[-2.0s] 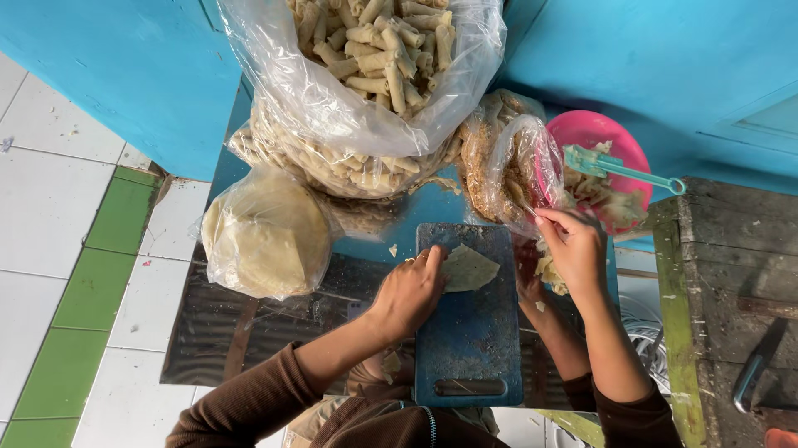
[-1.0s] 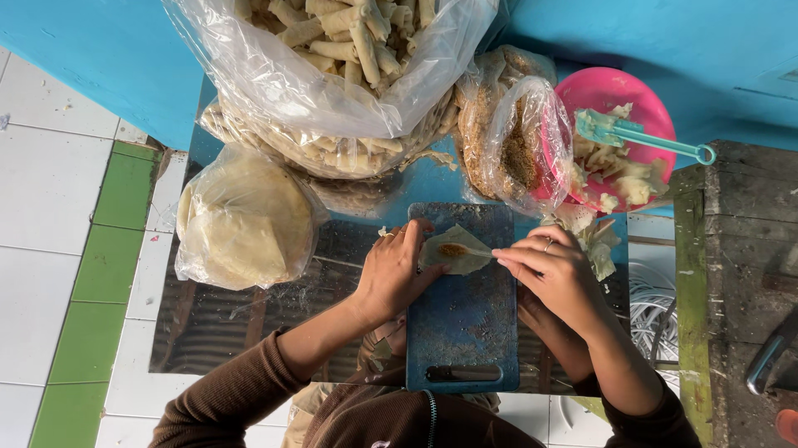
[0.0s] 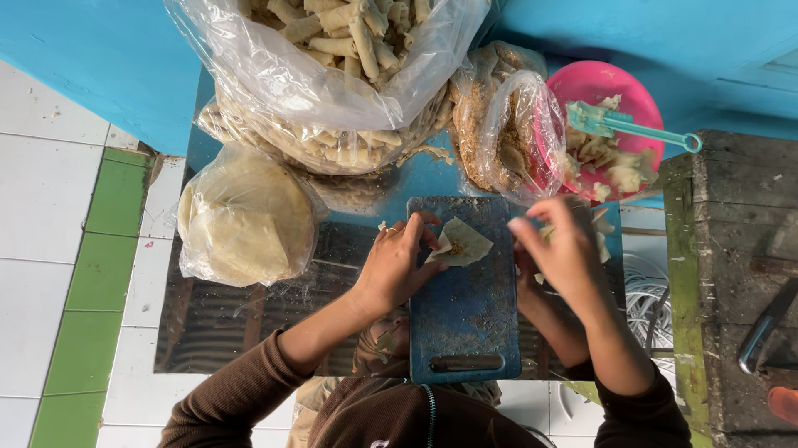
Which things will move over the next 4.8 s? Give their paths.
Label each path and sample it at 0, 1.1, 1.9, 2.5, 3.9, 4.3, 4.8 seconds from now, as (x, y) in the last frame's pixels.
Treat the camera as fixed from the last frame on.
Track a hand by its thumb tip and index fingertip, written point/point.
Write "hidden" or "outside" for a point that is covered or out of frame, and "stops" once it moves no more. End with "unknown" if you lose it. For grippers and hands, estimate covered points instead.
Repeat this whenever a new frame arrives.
clear plastic bag of round wrappers: (247, 218) (247, 218) (247, 218) (247, 218) (247, 218) (271, 202) (351, 243)
left hand: (442, 268)/(435, 224) (438, 255)/(441, 245) (444, 246)/(441, 239) (443, 237)/(437, 232) (235, 231)/(151, 204) (278, 225)/(222, 191) (288, 251)/(329, 224)
right hand: (514, 224)/(535, 212) (457, 259)/(460, 250) (461, 255)/(461, 244) (457, 250)/(458, 238) (393, 90)/(393, 74) (330, 215)/(325, 181) (404, 231)/(407, 188)

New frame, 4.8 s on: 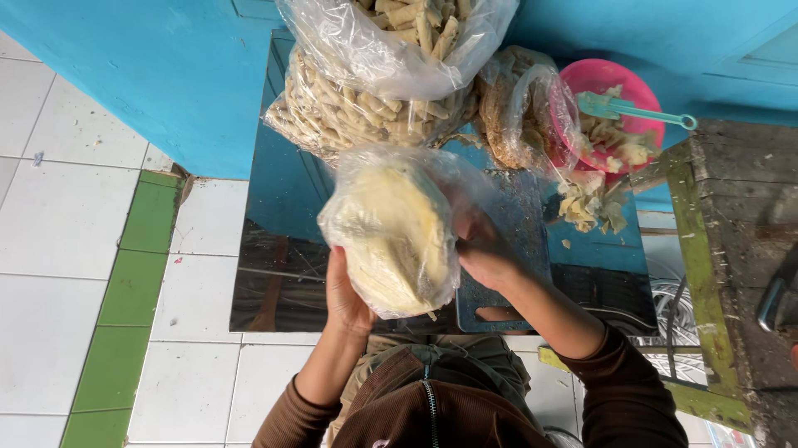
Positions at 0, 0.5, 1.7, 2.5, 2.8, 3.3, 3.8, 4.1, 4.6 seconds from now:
clear plastic bag of round wrappers: (393, 231) (412, 242) (421, 225) (422, 225) (424, 228) (401, 228) (421, 241) (422, 242) (315, 219)
left hand: (334, 243)/(367, 222) (358, 230)/(368, 214) (391, 226)/(368, 192) (411, 199)/(385, 150) (412, 204)/(382, 157) (388, 239)/(335, 190) (413, 244)/(365, 191) (412, 241)/(367, 186) (243, 221)/(207, 190)
right hand: (440, 221)/(442, 182) (569, 173)/(563, 158) (465, 235)/(459, 211) (434, 267)/(414, 242) (432, 264)/(407, 240) (433, 263)/(430, 236) (428, 293)/(428, 263) (424, 300)/(413, 266) (490, 225)/(483, 213)

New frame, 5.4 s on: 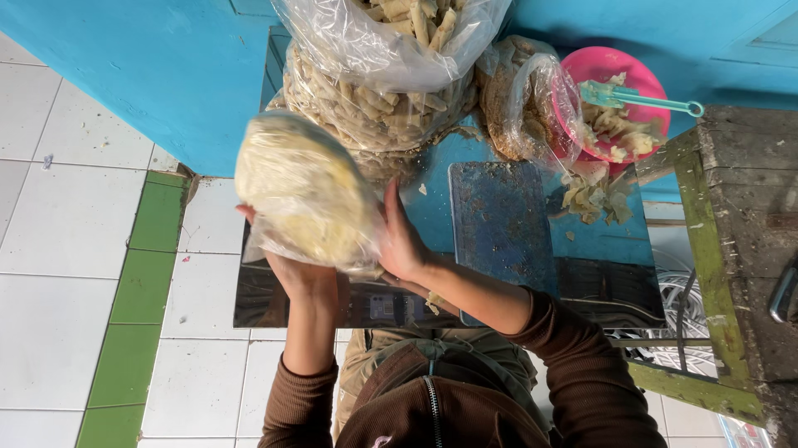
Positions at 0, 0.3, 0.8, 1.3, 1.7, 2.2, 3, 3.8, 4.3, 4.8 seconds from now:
clear plastic bag of round wrappers: (307, 193) (291, 194) (287, 202) (326, 196) stops
folded stack of pastry wrappers: (364, 266) (358, 266) (368, 269) (453, 193) (447, 188) (446, 188) (450, 209) (439, 201) (427, 194) (415, 191)
thin pastry wrapper sheet: hidden hidden hidden hidden hidden hidden (467, 224) (473, 195) (469, 196) (477, 186)
left hand: (239, 224)/(267, 180) (256, 227)/(265, 200) (266, 209)/(234, 200) (390, 220)/(375, 183) (421, 176)/(446, 182) (423, 191)/(443, 184) (450, 239)/(454, 196) (450, 218)/(429, 196) (415, 197)/(424, 191) (399, 189)/(414, 183)
right hand: (398, 184)/(344, 184) (367, 190)/(331, 198) (376, 276)/(374, 245) (462, 208)/(470, 173) (475, 206)/(496, 177) (458, 222)/(457, 208) (482, 217)/(474, 215) (499, 187)/(485, 180) (484, 199)/(495, 161) (502, 192)/(520, 153)

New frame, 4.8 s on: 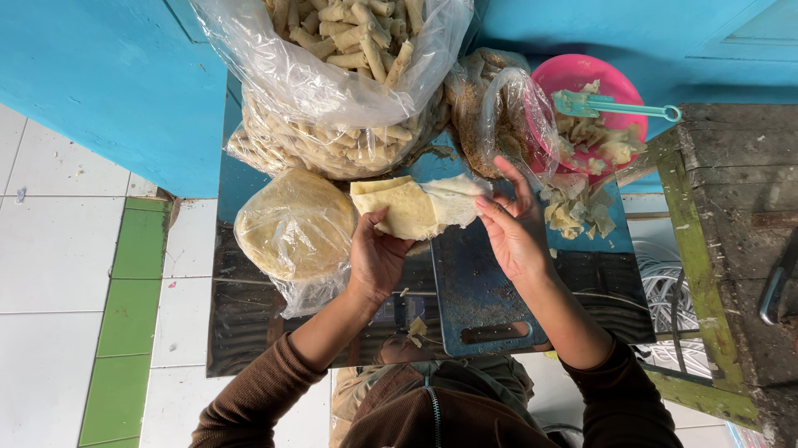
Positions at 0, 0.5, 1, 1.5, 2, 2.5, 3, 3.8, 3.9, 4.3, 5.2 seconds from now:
folded stack of pastry wrappers: (394, 208) (386, 207) (390, 211) (392, 211) (393, 212) (398, 214) (409, 218) (420, 223) (417, 222) (419, 218) (423, 215)
thin pastry wrapper sheet: (456, 200) (542, 161) (461, 213) (519, 164) (472, 204) (472, 212) (474, 211) (470, 200) stops
left hand: (378, 208)/(393, 199) (366, 214)/(378, 199) (372, 220)/(377, 206) (376, 220)/(382, 209) (378, 219)/(382, 206) (383, 219)/(386, 205) (390, 223)/(398, 211) (395, 215)/(413, 210) (393, 212)/(414, 209) (403, 214)/(416, 209) (443, 262)/(418, 198)
right hand: (482, 205)/(499, 163) (526, 189)/(563, 144) (474, 218)/(473, 182) (518, 186)/(513, 177) (468, 227)/(462, 203) (499, 204)/(510, 191) (497, 201)/(516, 176) (460, 256)/(455, 241) (456, 254)/(452, 241) (455, 245)/(452, 237) (454, 222)/(451, 223)

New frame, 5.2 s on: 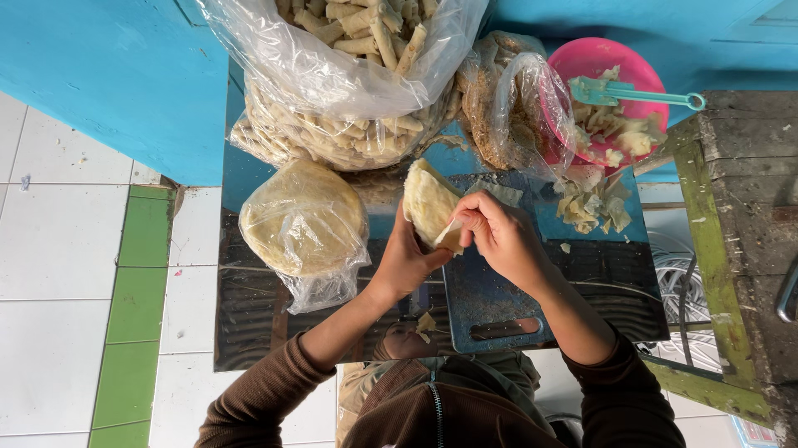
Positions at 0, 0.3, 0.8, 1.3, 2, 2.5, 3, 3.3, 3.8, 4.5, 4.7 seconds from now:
folded stack of pastry wrappers: (430, 207) (440, 212) (445, 214) (403, 189) (401, 196) (410, 199) (427, 222) (420, 218) (423, 225) (417, 226) (414, 225)
thin pastry wrapper sheet: (449, 231) (448, 232) (455, 170) (480, 209) (480, 211) (483, 210) (489, 203) (489, 203) (489, 203) hidden hidden
left hand: (450, 254)/(425, 189) (450, 261)/(432, 192) (453, 247)/(442, 188) (431, 221)/(402, 180) (430, 228)/(397, 190) (440, 233)/(407, 194) (394, 224)/(420, 206) (408, 235)/(408, 193) (426, 252)/(407, 199) (396, 226)/(408, 195) (390, 224)/(406, 194)
right hand: (462, 214)/(459, 215) (461, 209)/(459, 206) (514, 132)/(512, 130) (507, 197)/(498, 169) (503, 210)/(502, 180) (507, 209)/(506, 177) (464, 233)/(456, 221) (442, 255)/(449, 239) (448, 255)/(449, 245) (516, 198)/(498, 197) (533, 192)/(516, 189)

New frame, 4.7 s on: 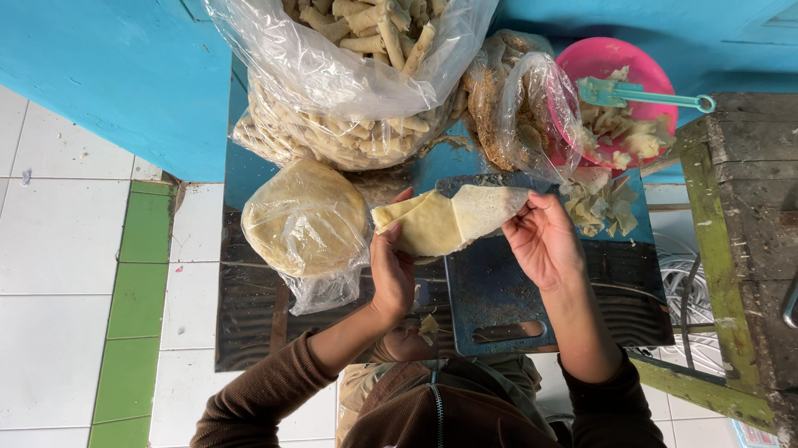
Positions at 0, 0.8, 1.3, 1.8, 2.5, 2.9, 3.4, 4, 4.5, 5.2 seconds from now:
folded stack of pastry wrappers: (418, 224) (431, 226) (437, 234) (429, 225) (438, 221) (437, 220) (443, 227) (444, 224) (426, 221) (426, 223)
thin pastry wrapper sheet: hidden hidden (472, 241) (494, 218) (499, 207) (499, 207) (499, 207) (499, 207) hidden hidden
thin pastry wrapper sheet: hidden hidden hidden hidden hidden hidden hidden (458, 240) (472, 216) (479, 218)
left hand: (393, 223)/(410, 193) (401, 224)/(419, 197) (411, 227)/(429, 205) (400, 222)/(411, 199) (400, 232)/(417, 195) (435, 240)/(420, 189) (460, 260)/(424, 197) (457, 249)/(429, 194) (428, 236)/(410, 188) (409, 231)/(407, 192)
right hand: (538, 192)/(521, 189) (484, 240)/(499, 218) (478, 229)/(477, 220) (505, 206)/(509, 201) (443, 265)/(448, 246) (455, 245)/(455, 234) (464, 247)/(461, 239) (469, 236)/(464, 233) (501, 208)/(488, 204) (486, 253)/(492, 229)

